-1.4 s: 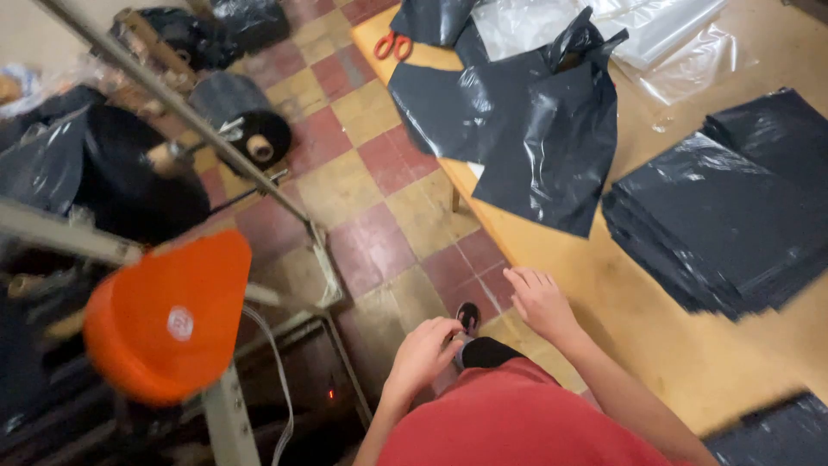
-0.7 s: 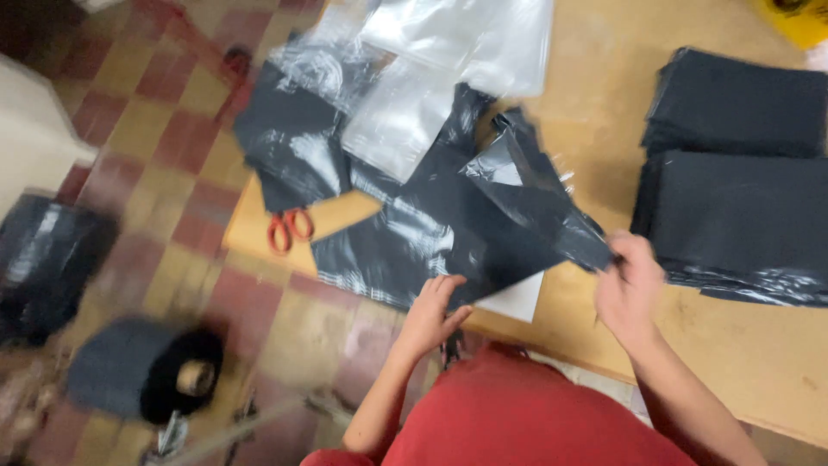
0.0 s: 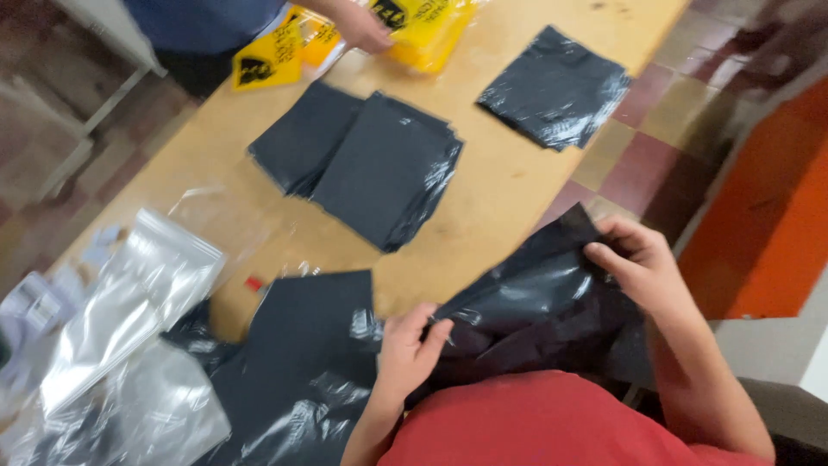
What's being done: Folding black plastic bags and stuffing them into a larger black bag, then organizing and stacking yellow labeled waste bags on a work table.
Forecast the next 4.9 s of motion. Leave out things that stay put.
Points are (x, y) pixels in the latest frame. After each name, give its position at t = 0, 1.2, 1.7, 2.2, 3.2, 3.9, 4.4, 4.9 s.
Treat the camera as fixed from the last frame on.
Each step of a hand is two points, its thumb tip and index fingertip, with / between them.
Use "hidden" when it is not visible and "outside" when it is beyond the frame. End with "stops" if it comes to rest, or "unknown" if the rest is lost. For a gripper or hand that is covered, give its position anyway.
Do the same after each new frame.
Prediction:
large black plastic bag: (537, 298) (653, 82) (660, 8) outside outside outside outside outside
left hand: (447, 320)/(442, 323) (664, 22)/(654, 29) outside outside (631, 13)/(599, 14) outside outside outside
right hand: (586, 247)/(587, 245) (694, 84)/(696, 86) outside/(689, 9) outside (626, 8)/outside outside outside outside

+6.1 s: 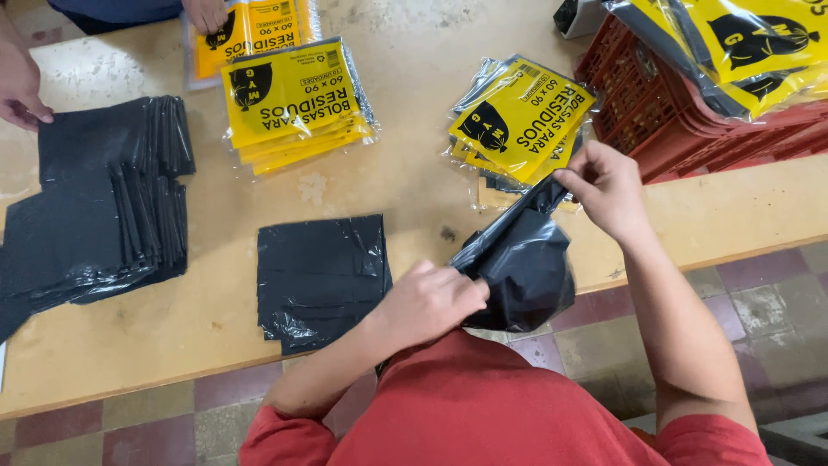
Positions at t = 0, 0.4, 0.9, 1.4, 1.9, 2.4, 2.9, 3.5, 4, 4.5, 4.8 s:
large black plastic bag: (520, 259) (501, 251) (462, 270) (509, 230) (488, 269) (462, 245) (418, 224) (458, 211) (478, 203) (524, 216) (484, 198)
left hand: (478, 295)/(481, 291) (455, 257)/(448, 260) (438, 213)/(456, 210) (376, 214)/(383, 218) (415, 253)/(427, 255) (459, 242)/(460, 221) (424, 249)/(399, 183) (454, 221)/(446, 147) (434, 213)/(431, 150) (389, 246)/(398, 223) (330, 194)/(340, 177)
right hand: (556, 173)/(568, 176) (570, 171)/(578, 169) (494, 273)/(480, 236) (554, 203)/(553, 186) (554, 262)/(556, 253) (525, 211)/(502, 201) (475, 244)/(492, 228) (499, 214)/(515, 206) (549, 171)/(540, 168) (596, 167)/(576, 152) (622, 184)/(597, 162)

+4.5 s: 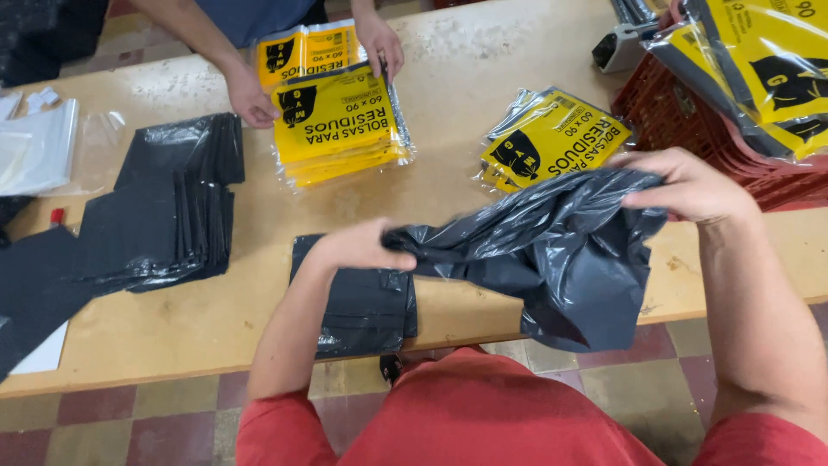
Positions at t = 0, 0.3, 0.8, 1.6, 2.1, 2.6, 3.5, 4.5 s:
large black plastic bag: (550, 246) (511, 226) (533, 221) (483, 282) (478, 272) (492, 265) (442, 245) (428, 258)
small stack of folded black bags: (356, 298) (356, 298) (356, 298) (356, 298) (356, 298) (356, 298) (299, 310) (97, 338)
left hand: (416, 265)/(426, 243) (364, 212)/(375, 197) (375, 223)/(375, 209) (428, 294)/(398, 313) (457, 268)/(449, 260) (426, 268)/(421, 258) (256, 316)/(250, 314) (41, 334)/outside
right hand: (626, 203)/(606, 187) (651, 221)/(627, 198) (684, 199)/(667, 169) (542, 278)/(548, 258) (515, 270)/(514, 243) (511, 280)/(519, 252) (434, 236)/(440, 231) (429, 252)/(442, 240)

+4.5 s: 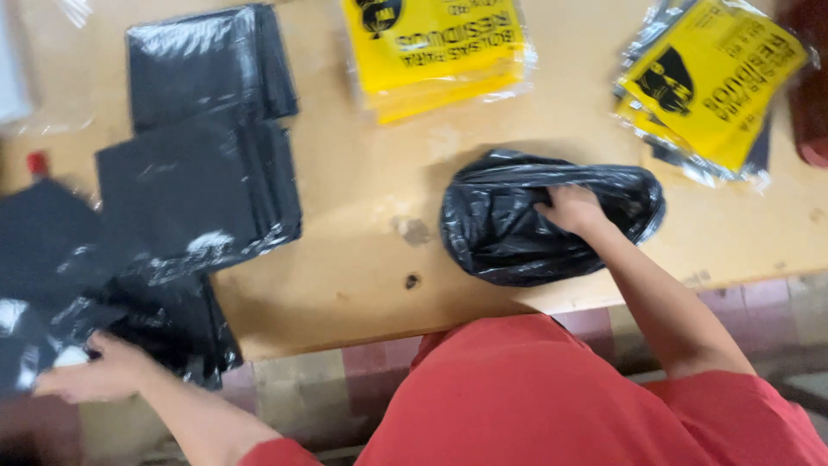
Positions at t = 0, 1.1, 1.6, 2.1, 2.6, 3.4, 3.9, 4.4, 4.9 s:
large black plastic bag: (543, 217) (501, 207) (493, 191) stops
small stack of folded black bags: (162, 330) (347, 311) stops
stack of yellow-labeled bag packs: (712, 78) (712, 78) (699, 75) (705, 129) (703, 217) (731, 218) (715, 221) (705, 229) (723, 231)
yellow-labeled bag pack: hidden hidden hidden (734, 36) (734, 71) outside (758, 204) (748, 217) (769, 220)
left hand: (91, 334)/(38, 369) (495, 226)/(481, 202) (632, 218)/(622, 199) (680, 102)/(642, 80) (742, 30)/outside outside (680, 159)/(668, 143) (691, 193)/(656, 187) (631, 97)/(614, 100)
right hand: (539, 208)/(550, 191) (622, 207)/(619, 205) (704, 131)/(699, 134) (755, 191)/(748, 178) (747, 240)/(762, 229) (815, 183)/(823, 166) (741, 259)/(752, 268) (733, 250)/(738, 255) (784, 209)/(779, 208)

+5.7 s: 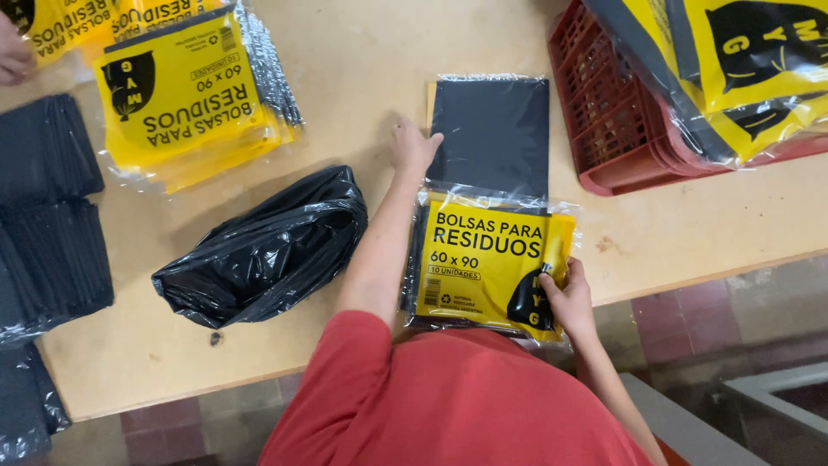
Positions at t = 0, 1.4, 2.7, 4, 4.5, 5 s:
stack of yellow-labeled bag packs: (489, 269) (446, 248) (480, 273) (500, 266) (467, 218) (541, 257)
bunch of yellow-labeled bag packs: (737, 58) (737, 58) (737, 58) (737, 58) (737, 58) outside
left hand: (443, 136)/(407, 123) (394, 204)/(432, 193) (445, 278)/(439, 271) (450, 269)/(422, 231) (413, 231)/(374, 201) (582, 29)/outside
right hand: (541, 276)/(555, 258) (540, 222)/(549, 224) (541, 271)/(569, 262) (524, 264)/(551, 257) (630, 154)/(625, 139) (690, 75)/(696, 97)

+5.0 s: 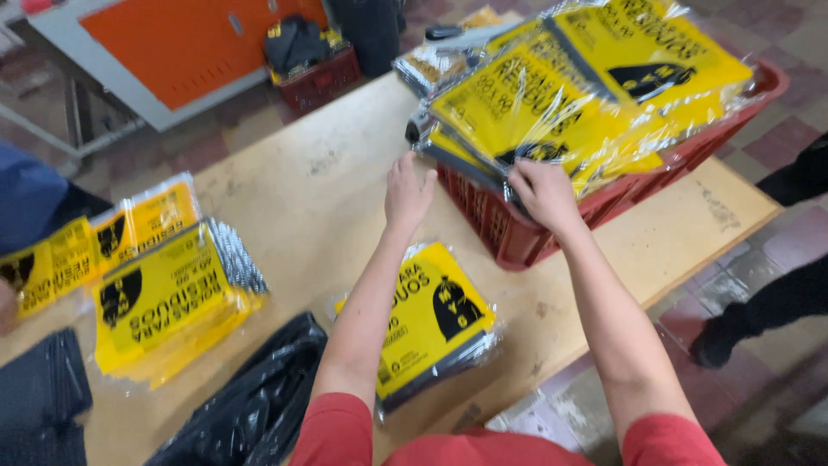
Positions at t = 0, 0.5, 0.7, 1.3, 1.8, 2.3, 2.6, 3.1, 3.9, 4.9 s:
bunch of yellow-labeled bag packs: (524, 114) (532, 148) (531, 161) (493, 235) (435, 297) (415, 309) (414, 310) (433, 311) (445, 298) (441, 301)
left hand: (432, 172)/(414, 156) (455, 140)/(444, 137) (460, 152)/(451, 155) (450, 225)/(430, 236) (403, 321)/(386, 335) (384, 382)/(369, 393) (375, 373)/(361, 386) (369, 376)/(363, 383) (371, 373)/(359, 361) (368, 368)/(358, 358)
right hand: (507, 177)/(520, 187) (570, 185)/(579, 189) (585, 195)/(614, 182) (522, 270)/(517, 255) (475, 294)/(480, 289) (462, 279)/(467, 273) (465, 287)/(465, 273) (470, 296)/(473, 288) (459, 296)/(470, 281) (446, 316)/(455, 293)

